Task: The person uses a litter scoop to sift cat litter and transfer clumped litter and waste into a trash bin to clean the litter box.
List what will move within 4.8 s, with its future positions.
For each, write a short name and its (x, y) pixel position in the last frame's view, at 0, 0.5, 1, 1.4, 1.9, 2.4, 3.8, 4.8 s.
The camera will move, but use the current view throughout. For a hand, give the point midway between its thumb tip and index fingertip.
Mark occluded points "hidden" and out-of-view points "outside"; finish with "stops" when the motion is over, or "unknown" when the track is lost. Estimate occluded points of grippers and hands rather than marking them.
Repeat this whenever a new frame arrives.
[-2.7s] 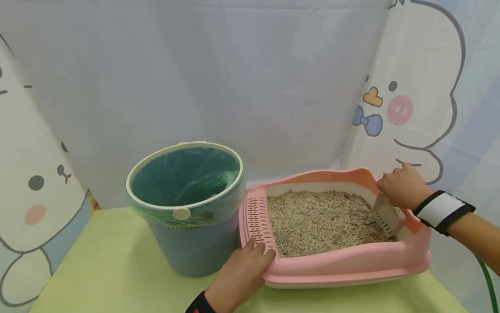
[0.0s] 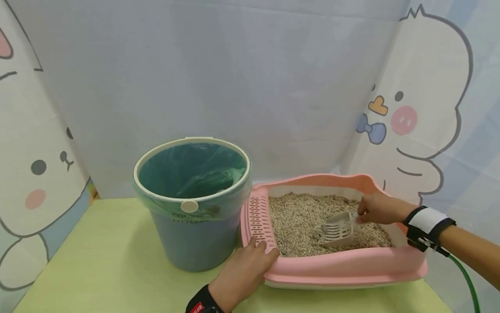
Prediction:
white slotted litter scoop: (341, 228) (322, 226) (309, 228) (308, 222) (315, 203) (317, 192) (319, 186) (320, 178)
right hand: (364, 220) (342, 221) (331, 228) (329, 223) (336, 203) (337, 199) (344, 188) (346, 181)

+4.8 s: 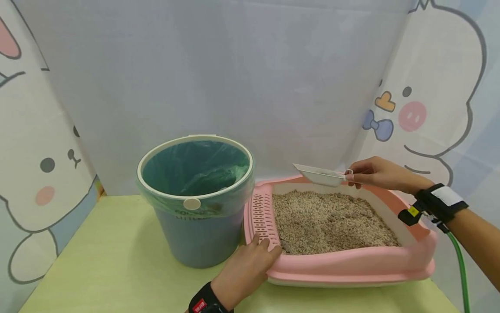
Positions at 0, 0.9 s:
white slotted litter scoop: (323, 176) (231, 153)
right hand: (350, 180) (268, 148)

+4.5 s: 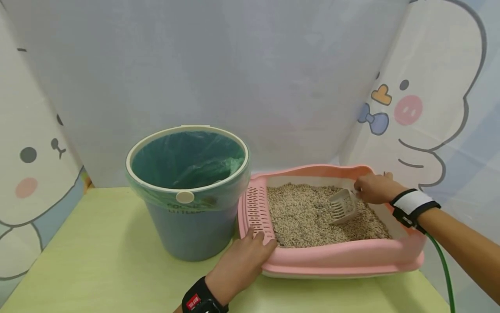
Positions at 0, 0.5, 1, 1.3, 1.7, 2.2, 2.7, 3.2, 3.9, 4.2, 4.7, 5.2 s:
white slotted litter scoop: (343, 206) (337, 207) (324, 208) (312, 209) (302, 203) (310, 189) (308, 179) (306, 182) (312, 174) (311, 175) (313, 177) (320, 167)
right hand: (362, 194) (355, 201) (342, 202) (331, 204) (323, 201) (328, 191) (328, 181) (330, 184) (337, 175) (336, 178) (337, 178) (346, 167)

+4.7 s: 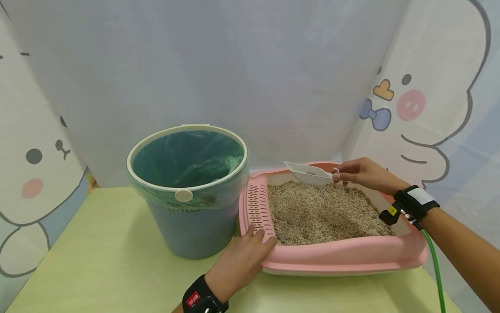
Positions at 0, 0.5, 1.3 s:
white slotted litter scoop: (313, 175) (320, 164) (255, 130)
right hand: (338, 176) (346, 164) (293, 131)

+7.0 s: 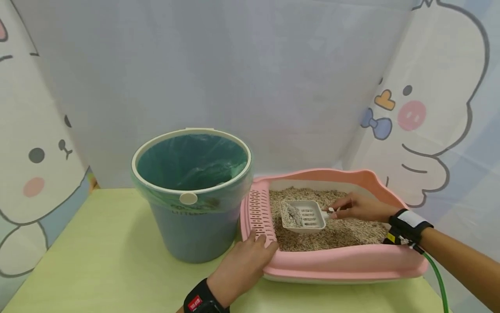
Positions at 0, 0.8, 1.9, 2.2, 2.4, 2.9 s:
white slotted litter scoop: (307, 216) (308, 191) (319, 181) (319, 181) (318, 177) (305, 151)
right hand: (333, 214) (332, 196) (349, 183) (348, 182) (347, 176) (338, 152)

